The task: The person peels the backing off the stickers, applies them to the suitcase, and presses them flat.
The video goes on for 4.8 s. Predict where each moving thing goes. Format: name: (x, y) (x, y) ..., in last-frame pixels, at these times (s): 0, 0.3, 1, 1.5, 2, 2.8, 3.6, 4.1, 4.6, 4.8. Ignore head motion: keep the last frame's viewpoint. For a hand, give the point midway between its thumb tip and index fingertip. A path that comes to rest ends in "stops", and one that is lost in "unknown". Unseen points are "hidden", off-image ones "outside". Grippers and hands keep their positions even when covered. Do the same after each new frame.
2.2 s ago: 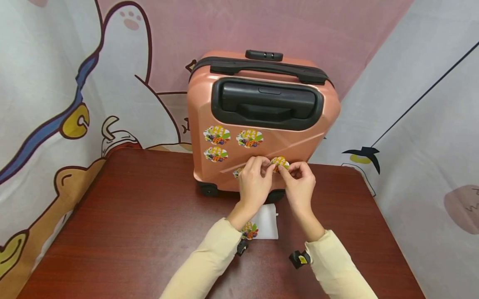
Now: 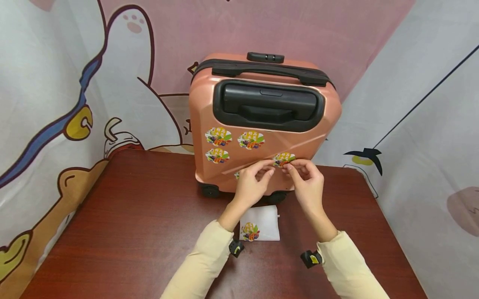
right hand: (295, 165) (297, 159) (292, 161) (295, 166) (301, 168) (307, 162) (305, 168) (294, 191) (285, 214) (284, 221)

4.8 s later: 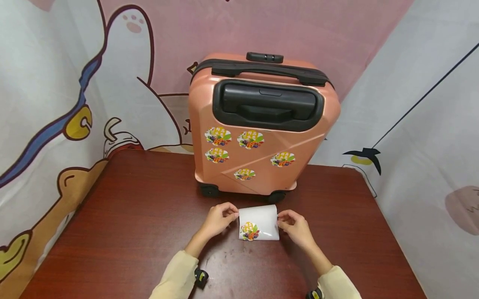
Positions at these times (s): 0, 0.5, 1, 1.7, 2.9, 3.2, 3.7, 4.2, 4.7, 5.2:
colorful fruit sticker: (249, 231) (249, 231) (248, 231) (249, 230) (254, 230) (255, 230) (257, 235) (259, 237) (261, 236) (261, 225)
left hand: (243, 215) (245, 225) (246, 225) (248, 226) (255, 223) (253, 222) (254, 224) (251, 227) (251, 227) (260, 224)
right hand: (283, 221) (282, 229) (281, 230) (282, 226) (268, 229) (267, 229) (270, 233) (271, 235) (273, 234) (275, 224)

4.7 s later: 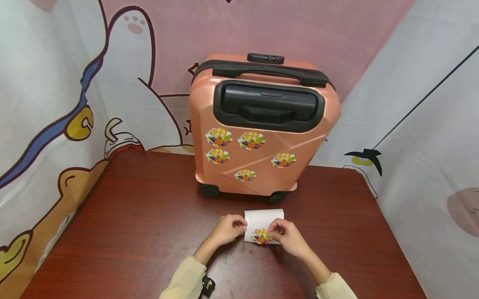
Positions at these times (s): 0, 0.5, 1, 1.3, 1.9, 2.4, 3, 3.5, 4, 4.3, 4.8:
colorful fruit sticker: (261, 237) (262, 226) (265, 210) (268, 200) (273, 183) (274, 178) stops
left hand: (251, 228) (260, 225) (264, 209) (267, 199) (273, 183) (273, 177) (273, 175) (271, 177) stops
right hand: (273, 235) (275, 225) (279, 211) (280, 202) (284, 186) (285, 182) stops

